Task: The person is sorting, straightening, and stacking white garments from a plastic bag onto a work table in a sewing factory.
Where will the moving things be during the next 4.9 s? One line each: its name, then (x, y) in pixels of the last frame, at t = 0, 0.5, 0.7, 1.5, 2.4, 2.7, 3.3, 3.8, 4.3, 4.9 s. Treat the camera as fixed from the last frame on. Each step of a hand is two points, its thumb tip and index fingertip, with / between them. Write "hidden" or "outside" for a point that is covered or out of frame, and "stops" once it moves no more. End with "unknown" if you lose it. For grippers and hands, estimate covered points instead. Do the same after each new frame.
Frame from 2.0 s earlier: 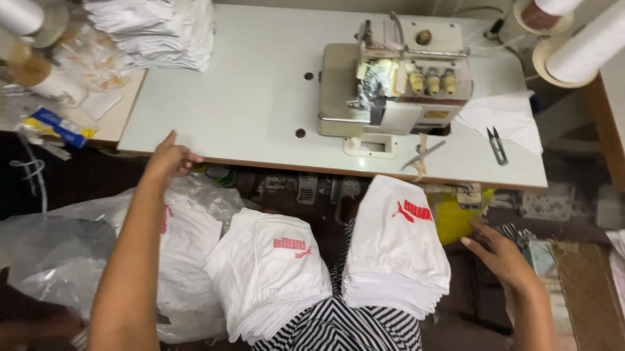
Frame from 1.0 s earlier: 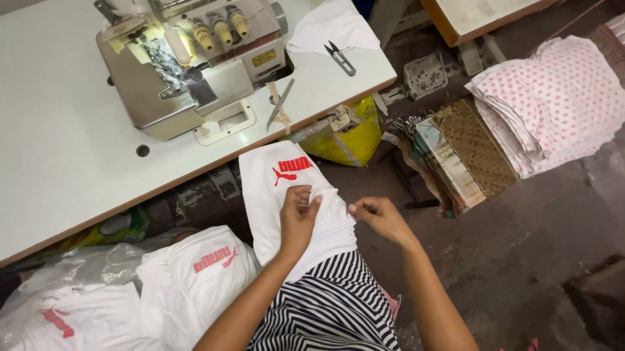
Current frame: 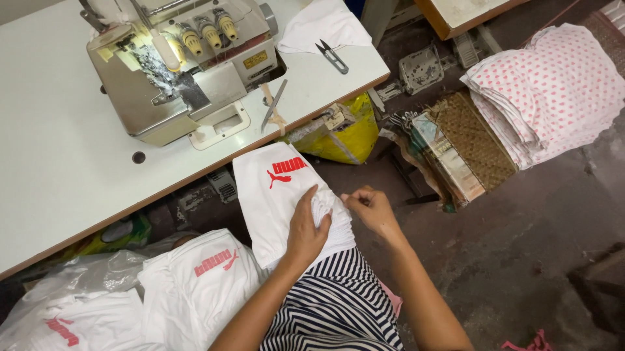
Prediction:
stack of white briefs with red logo: (287, 201) (287, 200) (286, 200) (288, 198) (290, 198) (291, 198) (287, 198) (287, 200) (291, 203) (266, 194)
left hand: (327, 213)/(316, 188) (337, 215)/(317, 188) (335, 213)/(315, 187) (342, 217)/(331, 189) (344, 213)/(342, 186) (350, 219)/(346, 187) (349, 220)/(344, 216) (357, 234)/(350, 229) (337, 220)/(309, 191) (284, 213)/(258, 161)
right hand: (345, 201)/(346, 207) (334, 203)/(341, 208) (338, 206)/(345, 215) (342, 200)/(342, 211) (349, 198)/(346, 214) (350, 205)/(347, 219) (363, 212)/(361, 230) (355, 219)/(352, 235) (352, 222)/(353, 233) (303, 240)/(290, 227)

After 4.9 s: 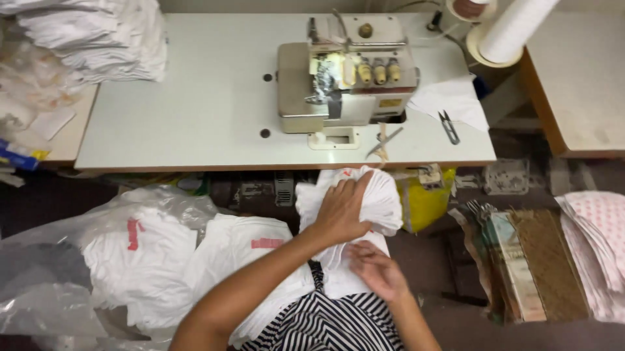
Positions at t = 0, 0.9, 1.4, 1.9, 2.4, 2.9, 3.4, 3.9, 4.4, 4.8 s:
stack of white briefs with red logo: (352, 205) (265, 188) (192, 118) (195, 124) stops
white briefs with red logo: (239, 253) (239, 253) (239, 253) (239, 253) (246, 266) (234, 257) (303, 303) (291, 258) (362, 256) (366, 208)
left hand: (368, 226)/(371, 174) (205, 185)/(186, 181) (146, 116)/(140, 119) (188, 113)/(166, 100) (248, 328)/(237, 313) (222, 302)/(199, 278) (263, 265)/(286, 261) (305, 232)/(285, 247) (302, 245)/(302, 238) (333, 246)/(333, 244)
right hand: (364, 260)/(355, 244) (265, 130)/(249, 134) (242, 92)/(241, 104) (210, 116)/(216, 97) (245, 209)/(236, 213) (243, 292)/(243, 286) (354, 304)/(356, 296) (326, 224)/(320, 228) (431, 243)/(419, 232) (420, 243)/(412, 235)

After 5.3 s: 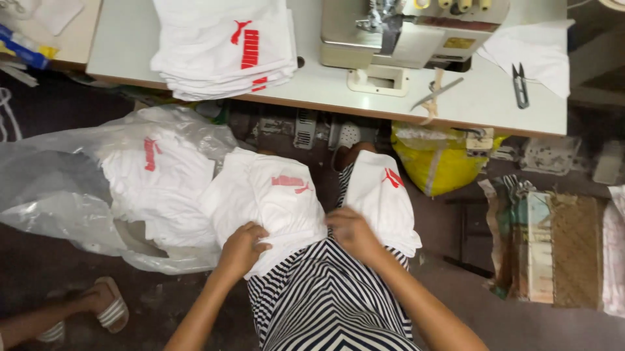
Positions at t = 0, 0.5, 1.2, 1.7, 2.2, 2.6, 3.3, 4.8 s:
white briefs with red logo: (269, 205) (256, 198) (300, 254) (305, 211) (416, 225) (429, 174) (378, 197) (378, 197)
white briefs with red logo: hidden hidden (260, 199) (260, 199) (260, 199) (260, 199) (265, 201) (288, 220)
left hand: (270, 246)/(266, 238) (253, 232)/(253, 232) (270, 185)/(299, 187) (319, 181)/(290, 192) (342, 227)/(344, 227) (378, 170)/(389, 144) (270, 240)/(270, 239) (297, 188)/(285, 194)
right hand: (336, 229)/(322, 223) (266, 244)/(266, 223) (335, 234)/(328, 210) (340, 179)/(314, 166) (486, 218)/(463, 213) (483, 190)/(488, 190) (317, 231)/(304, 226) (335, 187)/(308, 178)

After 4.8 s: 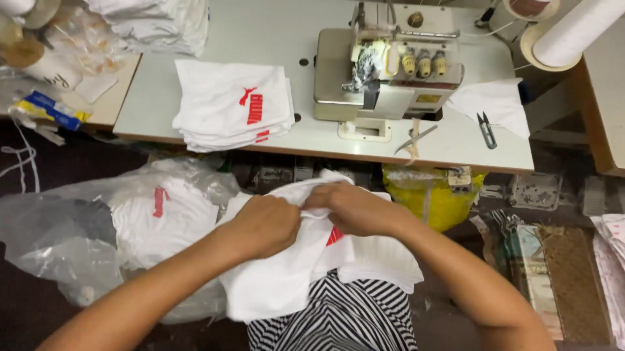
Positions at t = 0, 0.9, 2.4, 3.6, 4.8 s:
white briefs with red logo: (288, 249) (398, 233) (376, 208) hidden hidden
white briefs with red logo: hidden (263, 232) (322, 282) (400, 239) (375, 230)
white briefs with red logo: hidden hidden (265, 205) (265, 205) (266, 245)
left hand: (295, 220)/(285, 227) (369, 209)/(366, 196) (260, 232)/(293, 214) (360, 189)/(362, 189) (251, 257)/(240, 241)
right hand: (329, 218)/(305, 211) (449, 219)/(459, 211) (338, 258)/(333, 248) (450, 203)/(457, 201) (280, 247)/(275, 236)

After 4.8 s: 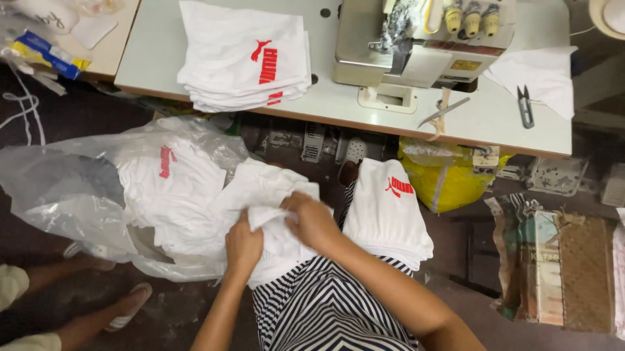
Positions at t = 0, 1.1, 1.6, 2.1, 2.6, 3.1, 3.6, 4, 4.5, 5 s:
white briefs with red logo: (273, 219) (377, 195) (461, 265) (414, 198) (393, 204) stops
white briefs with red logo: hidden (294, 256) (294, 256) (294, 256) (273, 215) (269, 207) (306, 283) (311, 222) (504, 236) (458, 171)
left hand: (257, 227)/(246, 210) (312, 218)/(298, 211) (385, 172)/(384, 169) (357, 235)/(353, 239) (271, 269)/(269, 260) (245, 224)/(226, 213) (247, 249)/(252, 256) (312, 198)/(289, 197) (343, 216)/(333, 210) (384, 199)/(382, 195)
right hand: (287, 220)/(282, 208) (417, 186)/(419, 195) (497, 206)/(502, 200) (438, 251)/(432, 247) (302, 252)/(292, 250) (272, 241)/(279, 236) (356, 278)/(348, 264) (359, 200)/(335, 181) (542, 244)/(520, 228) (499, 218)/(497, 221)

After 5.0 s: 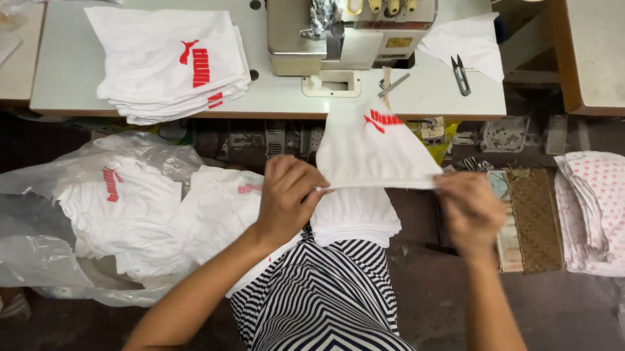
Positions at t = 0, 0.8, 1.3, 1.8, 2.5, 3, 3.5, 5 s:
white briefs with red logo: (373, 151) (327, 190) (327, 190) (327, 190) (327, 190) hidden hidden hidden
white briefs with red logo: (223, 210) (228, 215) (229, 219) (283, 244) (343, 189) (387, 193) (350, 190) (346, 207)
white briefs with red logo: hidden hidden hidden (217, 206) (217, 206) (217, 206) (217, 206) (264, 115)
left hand: (329, 187)/(326, 183) (237, 247)/(238, 245) (212, 212)/(221, 214) (268, 257)/(230, 269) (280, 224)/(274, 227) (337, 165)/(322, 164) (317, 232)/(317, 234) (202, 196)/(195, 193)
right hand: (438, 186)/(436, 190) (253, 244)/(245, 236) (246, 211)/(241, 198) (345, 235)/(327, 224) (433, 197)/(417, 205) (456, 172)/(455, 164) (398, 227)/(385, 226) (322, 127)/(318, 126)

